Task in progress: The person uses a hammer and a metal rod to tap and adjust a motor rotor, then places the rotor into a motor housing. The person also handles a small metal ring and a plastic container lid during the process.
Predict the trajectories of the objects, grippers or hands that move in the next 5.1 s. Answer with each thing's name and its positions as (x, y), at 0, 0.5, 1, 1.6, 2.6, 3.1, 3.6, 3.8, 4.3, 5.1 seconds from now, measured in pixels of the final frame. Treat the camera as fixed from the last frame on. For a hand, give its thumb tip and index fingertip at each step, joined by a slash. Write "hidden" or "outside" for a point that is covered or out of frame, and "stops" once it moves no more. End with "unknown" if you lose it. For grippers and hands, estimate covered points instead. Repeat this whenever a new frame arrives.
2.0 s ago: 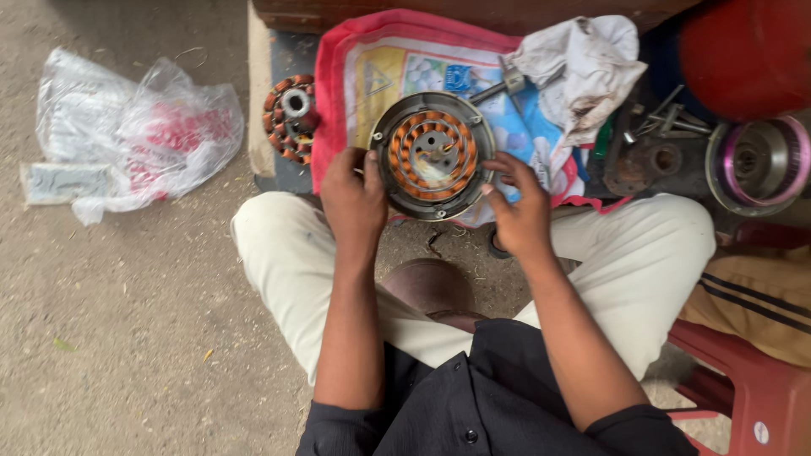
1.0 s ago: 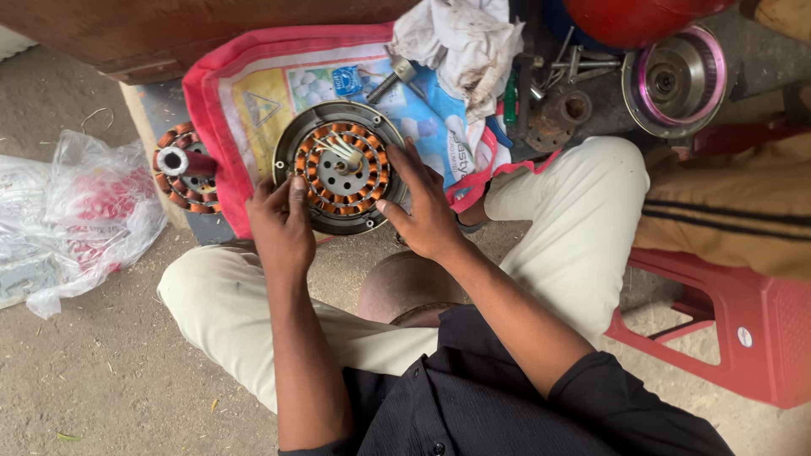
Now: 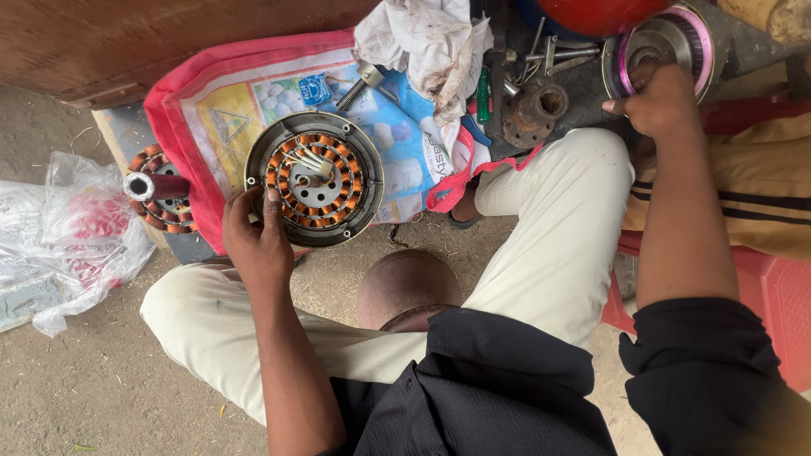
pink metal ring: (665, 53) (665, 54) (657, 109) (448, 156) (439, 151) stops
small blue plastic wrapper: (314, 90) (314, 90) (314, 90) (314, 90) (329, 87) (385, 252) (393, 247) (399, 255) (408, 255) (410, 225)
left hand: (273, 190)/(260, 189) (276, 192)/(262, 191) (279, 186)/(264, 187) (279, 184)/(272, 188) (271, 170)/(260, 164) (395, 245)/(382, 223) (401, 249)/(386, 223) (399, 241)/(391, 230) (405, 244)/(402, 236) (402, 221)/(394, 220)
right hand: (601, 107)/(630, 75) (631, 90)/(646, 68) (679, 165)/(686, 145) (470, 200)/(460, 191) (351, 86)/(328, 63) (407, 237)/(399, 219) (416, 226)/(415, 217) (414, 226)/(412, 215) (421, 225)/(421, 226) (427, 177)/(428, 180)

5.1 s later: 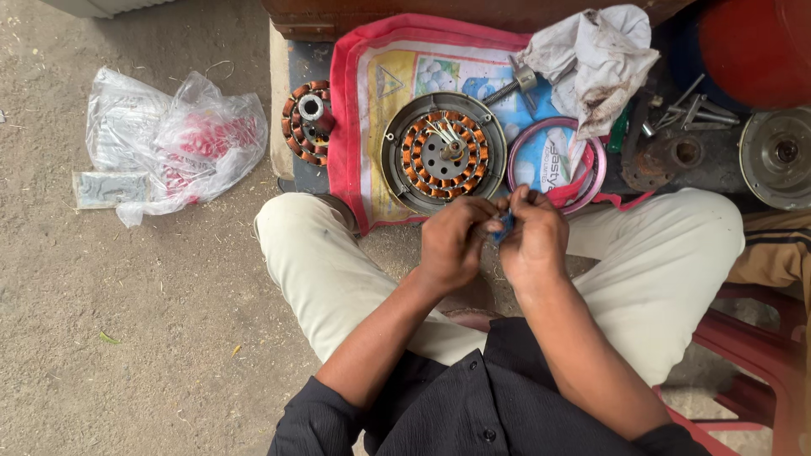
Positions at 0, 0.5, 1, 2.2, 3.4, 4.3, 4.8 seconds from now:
small blue plastic wrapper: (502, 227) (478, 227) (478, 285) hidden (427, 233) stops
small steel ball bearing: hidden hidden (402, 217) (456, 148) (452, 141) (452, 141) hidden
short hollow metal rod: (314, 110) (314, 110) (314, 110) (314, 110) (314, 110) (401, 121) (456, 138)
left hand: (490, 223)/(485, 219) (487, 221)/(482, 209) (411, 214)/(412, 198) (429, 183)/(426, 169) (404, 155)/(382, 108) (417, 144)/(392, 98) (458, 158)/(449, 117)
right hand: (517, 193)/(518, 196) (478, 196)/(489, 203) (489, 286)/(495, 255) (437, 174)/(448, 128) (574, 216)/(601, 180) outside/(800, 37) outside

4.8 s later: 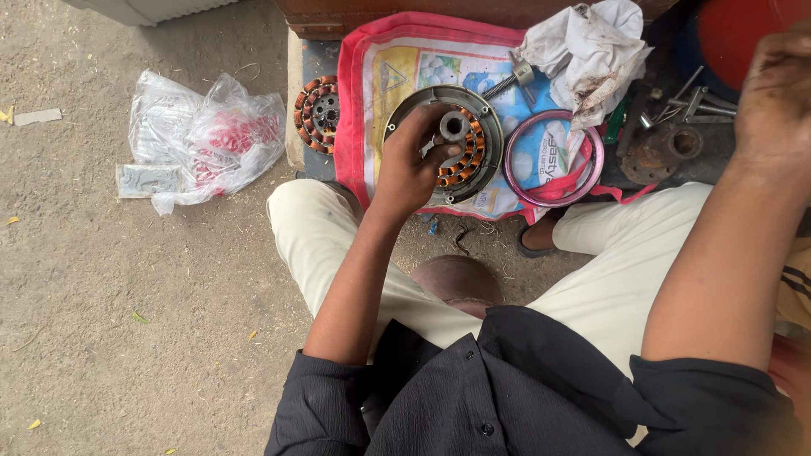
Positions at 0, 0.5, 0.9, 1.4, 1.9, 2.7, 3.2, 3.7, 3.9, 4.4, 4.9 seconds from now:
copper-wound motor rotor with shaft and white wires: (454, 149) (454, 149) (447, 144) (360, 117) (336, 126) (342, 137) (426, 131) (435, 141) stops
round ribbed metal motor housing: (445, 144) (445, 144) (445, 144) (445, 144) (445, 144) (477, 147) (640, 97) (622, 97) (622, 96) (574, 144) (574, 144)
short hollow metal rod: (452, 128) (445, 134) (446, 133) (312, 112) (278, 130) (285, 136) (385, 102) (426, 121) (439, 119) stops
wooden-handled ball-peen hammer: hidden (788, 82) (793, 79) (743, 107) (637, 172) (542, 167) (676, 158) (627, 142) (627, 152) (495, 143) (568, 157)
left hand: (460, 150)/(450, 111) (456, 150)/(443, 117) (453, 149)/(443, 119) (349, 113)/(321, 96) (299, 125)/(284, 115) (291, 136)/(294, 122) (411, 108)/(397, 98) (445, 140)/(430, 108) stops
right hand: outside (806, 61)/(804, 75) outside (658, 161)/(689, 133) (562, 190)/(574, 196) (486, 208)/(502, 189) (603, 161)/(619, 165) (579, 164)/(590, 157) (576, 175)/(584, 175) (514, 204)/(528, 155) (537, 208)/(557, 185)

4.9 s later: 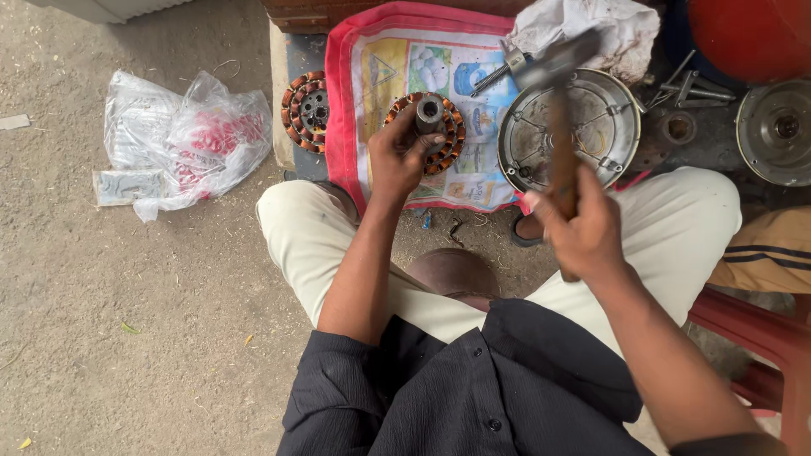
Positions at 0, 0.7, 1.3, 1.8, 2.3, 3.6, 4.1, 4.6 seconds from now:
short hollow metal rod: (430, 113) (425, 119) (423, 116) (422, 119) (390, 111) (305, 101) stops
wooden-handled ball-peen hammer: (563, 146) (476, 132) (478, 94) (477, 122) (554, 158) (581, 185) stops
left hand: (440, 135)/(426, 101) (438, 134)/(426, 107) (438, 133)/(423, 97) (436, 136)/(424, 102) (405, 121)/(403, 102) (324, 110)/(288, 74) (420, 142)/(393, 103) (419, 142)/(390, 102)
right hand: (533, 198)/(552, 175) (503, 185)/(506, 117) (511, 175)/(523, 100) (500, 181)/(504, 114) (535, 198)/(551, 143) (558, 213)/(571, 166) (556, 215)/(568, 173) (558, 217)/(573, 173)

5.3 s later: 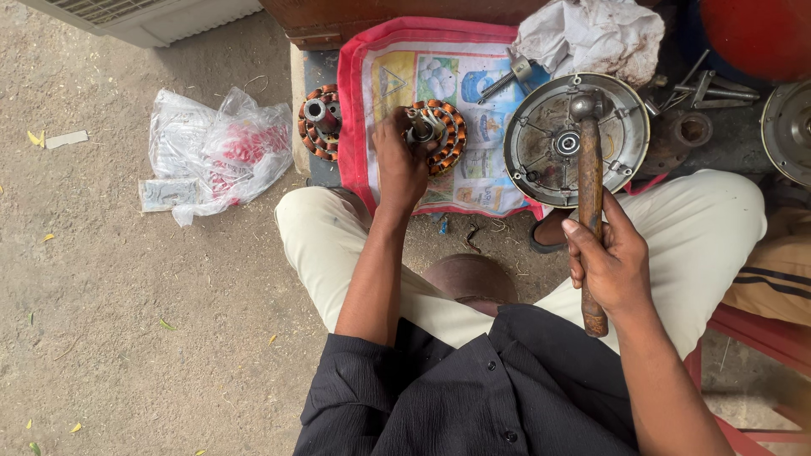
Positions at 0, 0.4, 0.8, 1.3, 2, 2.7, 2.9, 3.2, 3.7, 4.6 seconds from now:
copper-wound motor rotor with shaft and white wires: (431, 137) (410, 126) (408, 143) (467, 169) (482, 173) (488, 171) (489, 174) (495, 174) (506, 177) (504, 180)
small steel ball bearing: (423, 129) (398, 123) (390, 135) (447, 159) (460, 164) (463, 162) (468, 165) (472, 166) (481, 171) (481, 172)
wooden-handled ball-peen hammer: (590, 200) (596, 204) (562, 201) (560, 154) (559, 150) (569, 160) (575, 160) (578, 163) (584, 171) (586, 174)
left hand: (431, 144)/(404, 109) (400, 132)/(368, 109) (386, 144)/(368, 115) (436, 178)/(419, 132) (459, 186)/(436, 138) (460, 180)/(425, 136) (462, 184)/(436, 136) (465, 184)/(438, 138) (477, 190)/(458, 144) (476, 191)/(450, 134)
right hand: (566, 226)/(585, 181) (570, 228)/(586, 184) (523, 240)/(545, 229) (467, 218)/(515, 120) (469, 230)/(508, 121) (479, 225)/(511, 158) (485, 225)/(516, 168) (492, 227)/(523, 170) (511, 229)/(545, 178) (515, 233)/(542, 181)

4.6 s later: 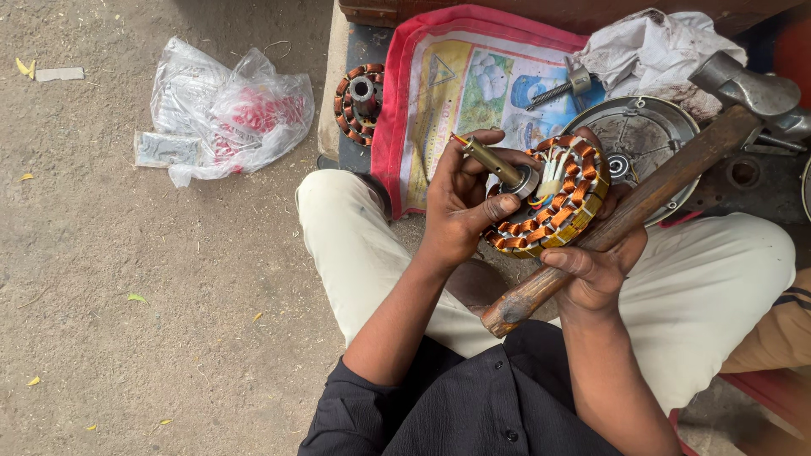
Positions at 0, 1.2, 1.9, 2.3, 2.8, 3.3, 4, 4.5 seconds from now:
left hand: (517, 203)/(496, 138) (519, 208)/(487, 125) (499, 193)/(477, 123) (513, 217)/(492, 137) (517, 217)/(496, 138) (519, 217)/(499, 146) (519, 217)/(497, 154) (517, 216)/(497, 154)
right hand: (551, 252)/(586, 202) (553, 256)/(580, 185) (542, 255)/(572, 183) (542, 252)/(566, 188) (547, 252)/(570, 189) (548, 255)/(574, 192) (549, 254)/(574, 181) (549, 256)/(571, 190)

